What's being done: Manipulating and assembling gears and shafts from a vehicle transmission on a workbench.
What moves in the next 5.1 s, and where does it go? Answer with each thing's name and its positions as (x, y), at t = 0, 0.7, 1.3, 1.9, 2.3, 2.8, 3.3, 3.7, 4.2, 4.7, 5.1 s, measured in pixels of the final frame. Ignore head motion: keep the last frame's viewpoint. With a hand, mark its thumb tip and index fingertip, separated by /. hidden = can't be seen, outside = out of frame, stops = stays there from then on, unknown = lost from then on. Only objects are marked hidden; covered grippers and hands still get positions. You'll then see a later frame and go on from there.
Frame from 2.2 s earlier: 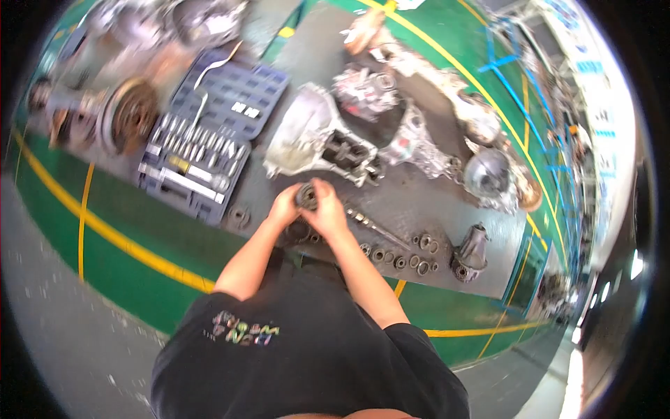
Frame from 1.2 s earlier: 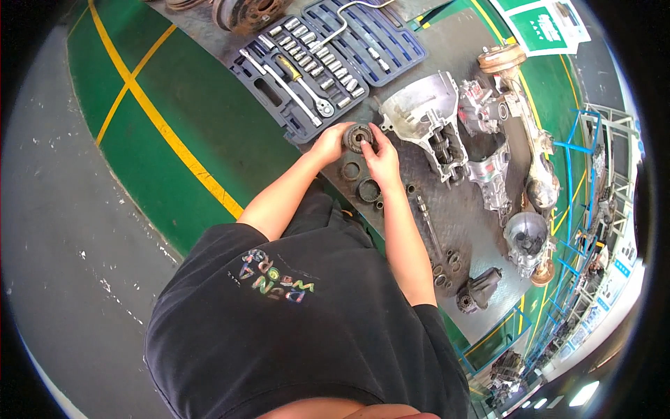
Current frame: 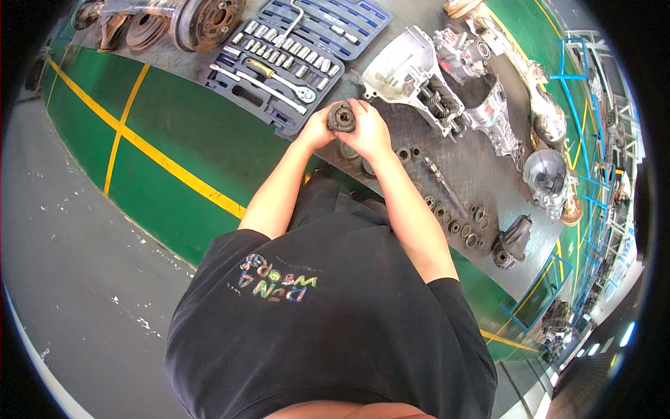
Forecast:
dark steel synchronizer sleeve: (342, 117) (338, 114) (338, 117) (337, 110) (337, 112) (342, 118) (341, 117) (341, 115) (342, 113) (344, 113) (361, 107)
brass synchronizer ring: (403, 154) (403, 154) (403, 153) (403, 153) (396, 151) (375, 132) (375, 131) (373, 131) (364, 111) (345, 112) (345, 111)
small toothed steel gear: (403, 155) (403, 155) (400, 154) (402, 155) (399, 154) (379, 134) (398, 147) stops
right hand: (340, 134)/(351, 100) (366, 121)/(378, 111) (398, 162)/(403, 147) (409, 150)/(401, 149) (387, 154)/(400, 149) (373, 144)/(387, 128) (389, 154)/(403, 139) (368, 142)/(371, 125) (356, 121)/(370, 101) (339, 129)/(354, 97) (349, 122)/(373, 87)

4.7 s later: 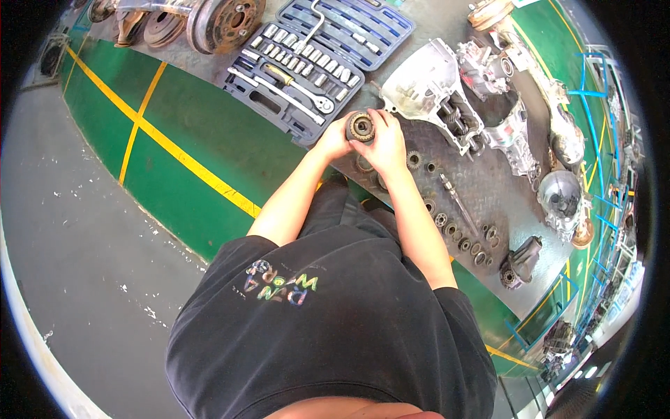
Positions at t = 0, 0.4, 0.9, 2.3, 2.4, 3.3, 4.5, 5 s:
helical gear stack: (358, 130) (358, 127) (354, 130) (353, 132) (353, 133) (350, 125) (311, 218) (322, 179)
dark steel synchronizer sleeve: (361, 128) (378, 126) (393, 145) hidden hidden (398, 144) stops
brass synchronizer ring: (362, 126) (363, 123) (359, 127) (372, 133) stops
left hand: (363, 138)/(363, 116) (362, 137)/(361, 113) (367, 141)/(362, 116) (364, 143)/(361, 118) (362, 144)/(360, 118) (362, 135)/(356, 113) (327, 220)/(313, 203) (334, 189)/(323, 159)
right hand: (355, 143)/(372, 111) (366, 139)/(391, 104) (388, 156)/(403, 135) (373, 146)/(379, 129) (375, 145)/(382, 131) (432, 197)/(451, 190) (358, 152)/(364, 128) (356, 130)/(363, 113)

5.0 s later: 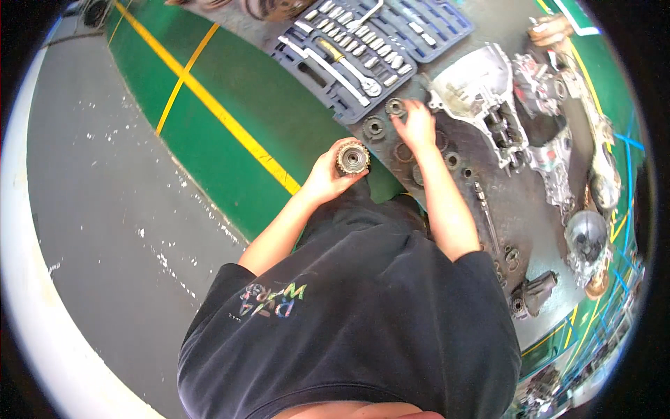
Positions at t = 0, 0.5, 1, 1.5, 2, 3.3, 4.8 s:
helical gear stack: (353, 159) (481, 226) (502, 268) (501, 264) (499, 278) (493, 271) (306, 170)
left hand: (363, 171)/(357, 140) (463, 230)/(489, 210) (487, 271)/(510, 255) (484, 265)/(502, 247) (482, 288)/(510, 260) (475, 275)/(502, 250) (311, 189)/(314, 150)
right hand: (396, 117)/(406, 102) (471, 243)/(498, 224) (496, 280)/(516, 268) (493, 277)/(515, 262) (488, 297)/(507, 291) (487, 287)/(500, 285) (399, 137)/(407, 118)

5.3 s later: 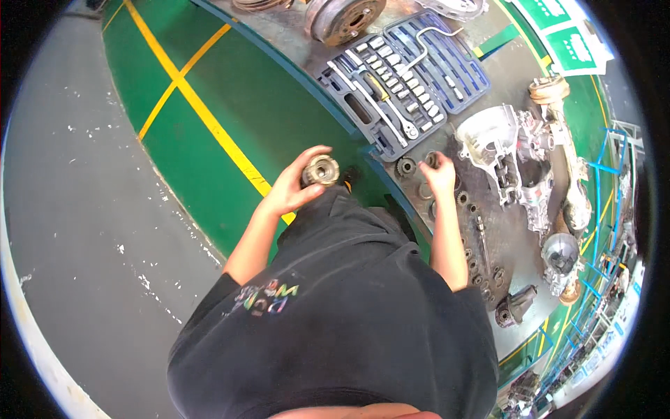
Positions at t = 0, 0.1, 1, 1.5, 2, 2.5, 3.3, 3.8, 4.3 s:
helical gear stack: (321, 171) (349, 165) (470, 230) (489, 246) (474, 249) (470, 252) (411, 263) (441, 253) (486, 284)
splined synchronizer hub: (432, 160) (422, 170) (480, 229) (498, 244) (485, 244) (482, 247) (421, 256) (457, 250) (498, 289)
brass synchronizer ring: (439, 166) (439, 166) (439, 166) (439, 166) (439, 166) (439, 166) (435, 164) (497, 248) (510, 304)
left hand: (327, 190)/(328, 151) (349, 183)/(359, 147) (473, 229)/(484, 208) (488, 262)/(501, 225) (475, 264)/(487, 225) (473, 262)/(485, 228) (414, 275)/(416, 229) (452, 268)/(459, 225) (487, 305)/(511, 264)
right hand: (423, 165)/(436, 154) (416, 182)/(431, 162) (462, 242)/(492, 218) (498, 270)/(514, 230) (483, 274)/(501, 232) (480, 276)/(500, 235) (432, 170)/(432, 154) (483, 264)/(503, 223) (483, 313)/(522, 279)

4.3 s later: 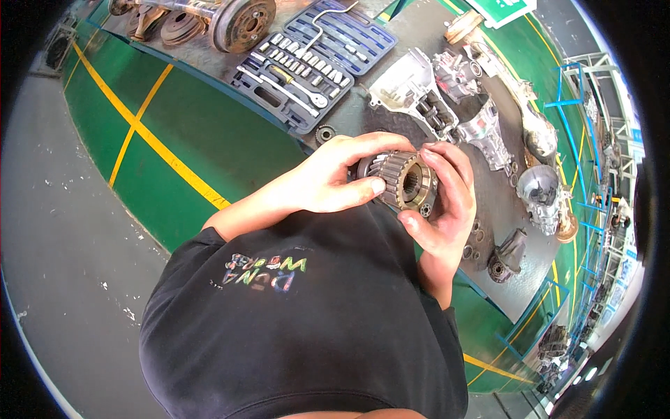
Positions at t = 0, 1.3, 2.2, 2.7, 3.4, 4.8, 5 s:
helical gear stack: (376, 174) (370, 184) (299, 177) (305, 176) (362, 158) (365, 163) (368, 163)
splined synchronizer hub: (403, 181) (400, 189) (310, 171) (322, 165) (391, 155) (397, 161) (401, 160)
dark steel synchronizer sleeve: hidden hidden (379, 139) (378, 136) (404, 153) (407, 162) (413, 161)
brass synchronizer ring: (418, 184) (413, 190) (305, 173) (327, 163) (405, 155) (408, 159) (413, 159)
left hand: (382, 195)/(408, 147) (379, 211)/(401, 150) (279, 181)/(296, 130) (284, 184)/(316, 132) (374, 180)/(392, 119) (378, 193)/(387, 121) (384, 196)/(390, 118)
right hand: (395, 216)/(426, 153) (395, 231)/(422, 155) (377, 153)/(388, 133) (371, 143)/(384, 129) (376, 186)/(423, 117) (392, 205)/(416, 117) (392, 200)/(422, 118)

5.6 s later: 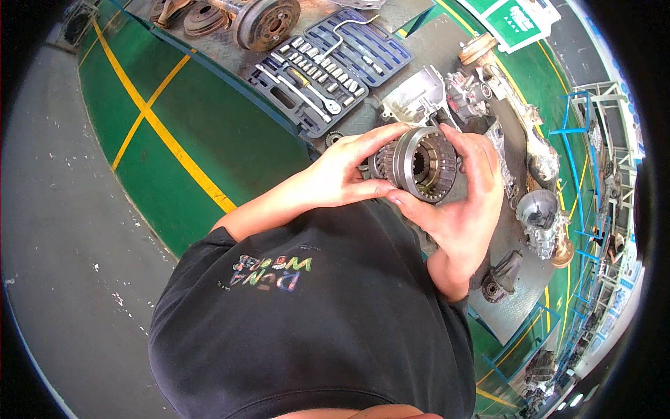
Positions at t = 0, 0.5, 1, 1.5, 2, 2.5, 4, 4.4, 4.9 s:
helical gear stack: (383, 163) (383, 165) (401, 162) (405, 160) (384, 154) (381, 155) (290, 191) (296, 185) (343, 179)
splined synchronizer hub: (415, 163) (416, 165) (427, 162) (431, 159) (400, 152) (416, 149) (284, 196) (292, 186) (345, 177)
dark steel synchronizer sleeve: (426, 163) (427, 167) (451, 164) (451, 159) (428, 149) (426, 150) (285, 197) (293, 186) (347, 176)
brass synchronizer ring: (424, 166) (425, 168) (428, 161) (432, 155) (435, 149) (426, 149) (284, 197) (292, 186) (347, 176)
left hand: (394, 197)/(409, 126) (393, 197)/(410, 128) (406, 195)/(416, 126) (404, 186)/(416, 124) (401, 185)/(402, 119) (404, 192)/(404, 108) (303, 189)/(299, 178) (323, 218)/(296, 157) (361, 220)/(342, 143)
right hand: (396, 194)/(443, 127) (397, 184)/(450, 132) (420, 198)/(462, 127) (418, 183)/(448, 130) (401, 191)/(435, 108) (386, 176)/(438, 111) (412, 174)/(411, 167) (410, 175)/(411, 167) (411, 168)/(420, 163)

